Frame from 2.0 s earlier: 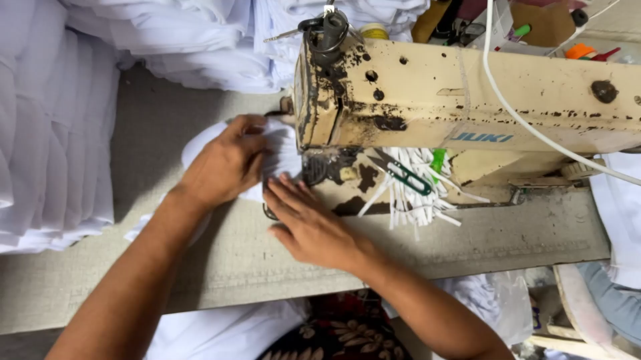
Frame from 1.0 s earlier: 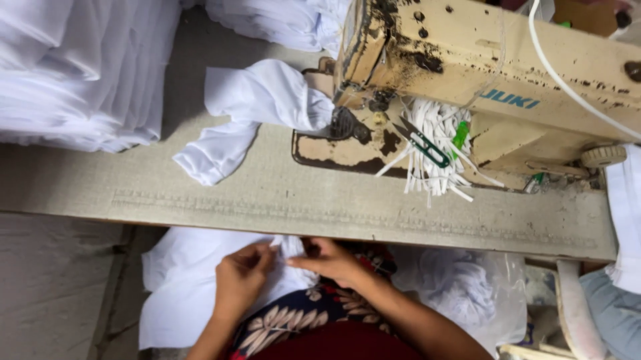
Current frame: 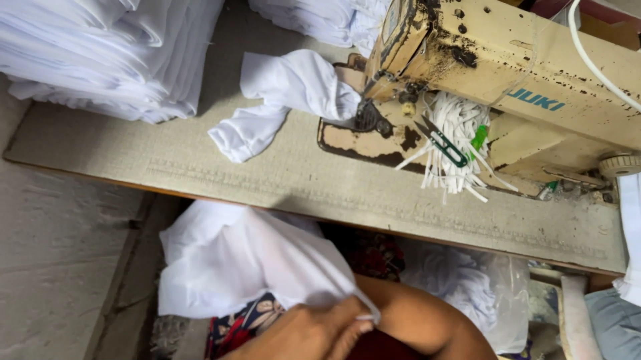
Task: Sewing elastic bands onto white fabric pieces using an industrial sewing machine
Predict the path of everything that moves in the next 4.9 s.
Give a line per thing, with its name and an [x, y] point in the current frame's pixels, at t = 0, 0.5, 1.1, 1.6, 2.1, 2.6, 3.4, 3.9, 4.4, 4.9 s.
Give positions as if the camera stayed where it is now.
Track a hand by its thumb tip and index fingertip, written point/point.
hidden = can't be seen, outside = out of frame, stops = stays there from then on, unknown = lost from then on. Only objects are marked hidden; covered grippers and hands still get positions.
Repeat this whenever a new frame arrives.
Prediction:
white fabric sleeve piece: [275, 260] [265, 253] [285, 263] [346, 241] [343, 185] [345, 178] [351, 164] stops
white elastic band: hidden hidden hidden hidden hidden hidden [351, 184] [314, 162] [346, 190] [345, 183]
left hand: [366, 331]/[369, 310] [217, 258]/[246, 217] [228, 240]/[248, 200] [341, 226]/[346, 212] [346, 120]/[351, 113] [338, 101]/[343, 87] [308, 193]/[320, 190] [212, 151]/[211, 144] [331, 193]/[340, 164] [341, 177]/[348, 164]
right hand: [323, 288]/[306, 271] [361, 263]/[352, 248] [350, 286]/[329, 258] [366, 234]/[360, 230] [371, 124]/[383, 132] [412, 120]/[425, 118] [385, 184]/[377, 178] [425, 185]/[428, 177] [361, 198]/[357, 191] [350, 185]/[349, 178]

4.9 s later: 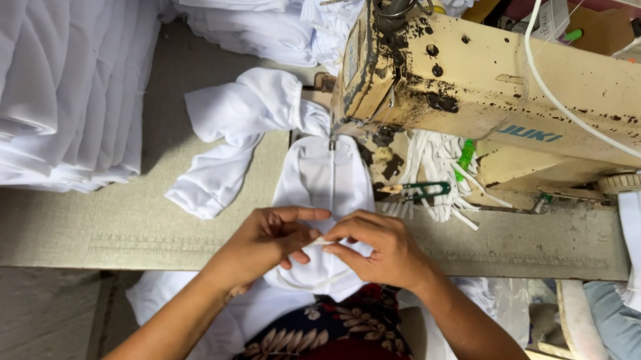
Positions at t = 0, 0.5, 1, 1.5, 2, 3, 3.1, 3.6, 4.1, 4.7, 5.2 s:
white fabric sleeve piece: [324, 205] [324, 205] [321, 217] [322, 211] [322, 214] [332, 218] [331, 217] [286, 218] [288, 223] [295, 224] [266, 186]
white elastic band: [320, 241] [332, 182] [332, 174] [332, 176] [334, 177] hidden hidden hidden hidden hidden hidden
green thread snips: [421, 190] [421, 190] [421, 190] [421, 190] [421, 190] [421, 190] [414, 186] [414, 172] [363, 155] [425, 162] [425, 162]
left hand: [314, 236]/[323, 213] [328, 149]/[330, 147] [326, 165]/[319, 143] [313, 162]/[326, 156] [321, 148]/[326, 147] [359, 180]/[349, 141] [354, 180]/[347, 142] [324, 168]/[334, 156] [329, 171]/[344, 161] [324, 204]/[316, 197] [244, 207]/[268, 190]
right hand: [326, 244]/[324, 238] [341, 154]/[339, 153] [339, 165]/[347, 149] [356, 170]/[340, 171] [357, 159]/[339, 150] [492, 193]/[484, 192] [412, 209]/[407, 197] [418, 178]/[408, 174] [357, 164]/[373, 160] [328, 225]/[336, 170] [299, 262]/[311, 253]

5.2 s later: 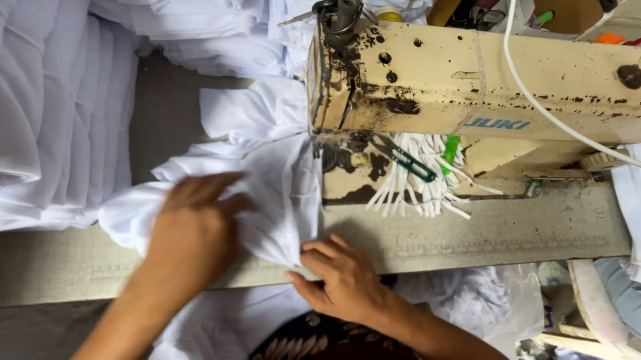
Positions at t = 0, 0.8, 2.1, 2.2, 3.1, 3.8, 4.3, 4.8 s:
white fabric sleeve piece: [245, 205] [244, 228] [228, 195] [226, 181] [239, 222] [234, 184] [232, 188] [244, 215]
left hand: [230, 226]/[252, 207] [310, 302]/[343, 270] [248, 184]/[245, 170] [269, 218]/[274, 193] [317, 305]/[336, 267] [295, 185]/[297, 177] [299, 236]/[299, 219] [318, 294]/[329, 269]
right hand: [287, 275]/[301, 264] [333, 269]/[322, 249] [307, 203]/[295, 178] [304, 217]/[295, 189] [336, 267]/[320, 250] [320, 201]/[311, 201] [300, 233]/[303, 217] [330, 257]/[330, 238]

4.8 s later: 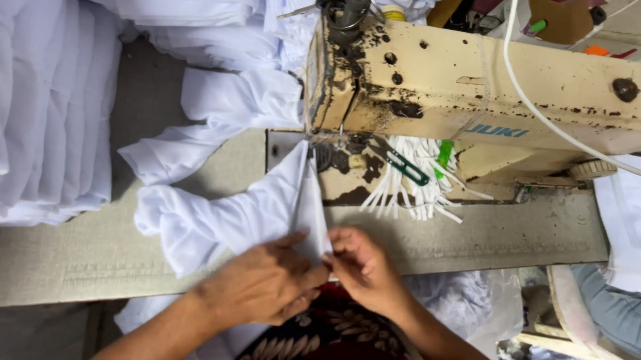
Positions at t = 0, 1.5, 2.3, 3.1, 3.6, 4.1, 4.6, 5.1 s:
white fabric sleeve piece: [240, 215] [242, 209] [228, 185] [223, 171] [218, 161] stops
white fabric sleeve piece: hidden hidden hidden hidden [234, 327] [209, 323] [231, 330] outside
left hand: [314, 297]/[325, 272] [323, 296]/[299, 290] [260, 206]/[271, 194] [297, 179]/[300, 168] [262, 295]/[270, 287] [275, 296]/[271, 282] [162, 309]/[178, 303] outside
right hand: [326, 259]/[326, 239] [312, 281]/[306, 282] [319, 196]/[302, 191] [314, 203]/[303, 200] outside [284, 306]/[283, 286] [297, 294]/[298, 280] [236, 346]/[228, 350]

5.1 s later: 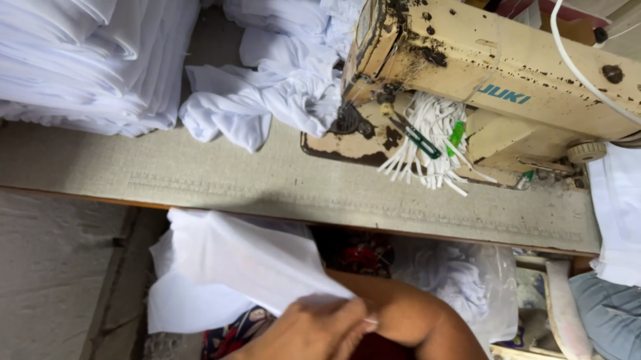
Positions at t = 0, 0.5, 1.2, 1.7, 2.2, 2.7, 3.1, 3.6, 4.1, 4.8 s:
white fabric sleeve piece: [255, 262] [242, 263] [270, 258] [340, 235] [337, 192] [334, 192] [335, 191] [338, 178] [338, 172] [338, 172]
white elastic band: hidden hidden hidden hidden hidden hidden hidden [434, 176] [325, 208] [313, 186]
left hand: [370, 325]/[354, 325] [168, 266]/[191, 225] [178, 231]/[187, 194] [329, 216]/[320, 220] [328, 132]/[328, 127] [326, 124]/[325, 110] [330, 111]/[331, 103] [332, 132]/[340, 119] [310, 207]/[311, 203] [207, 159]/[212, 160]
right hand: [255, 260]/[247, 266] [346, 257]/[339, 240] [362, 267]/[356, 255] [361, 222]/[367, 234] [353, 138]/[362, 148] [350, 132]/[360, 140] [356, 119]/[368, 125] [424, 175]/[423, 168] [333, 212]/[329, 204] [410, 186]/[409, 180]

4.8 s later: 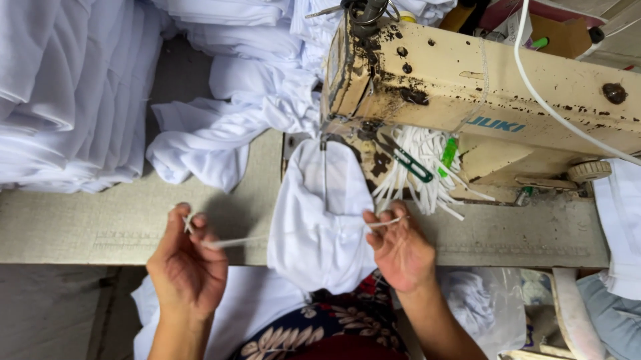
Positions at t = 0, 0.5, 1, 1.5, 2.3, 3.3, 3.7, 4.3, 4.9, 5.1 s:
white fabric sleeve piece: [322, 215] [322, 215] [322, 215] [320, 218] [318, 219] [323, 217] [322, 220] [269, 216] [269, 211] [277, 201]
white elastic band: [295, 233] [313, 242] [322, 203] [323, 163] [322, 166] hidden hidden hidden hidden hidden
green thread snips: [408, 162] [408, 162] [408, 162] [408, 162] [408, 162] [408, 162] [406, 159] [356, 155] [382, 147] [396, 144]
left hand: [177, 213]/[184, 212] [309, 244]/[320, 215] [322, 200]/[327, 190] [318, 160]/[314, 157] [302, 155]/[312, 151] [351, 176]/[334, 137] [344, 171]/[336, 138] [319, 166]/[327, 157] [299, 202]/[319, 161] [315, 206]/[312, 194]
right hand: [401, 223]/[399, 217] [312, 246]/[317, 242] [325, 202]/[321, 195] [328, 167]/[328, 164] [343, 158]/[325, 154] [512, 193]/[505, 184] [403, 164]/[405, 152] [355, 158]/[374, 155] [375, 166]/[390, 136] [312, 219]/[319, 172]

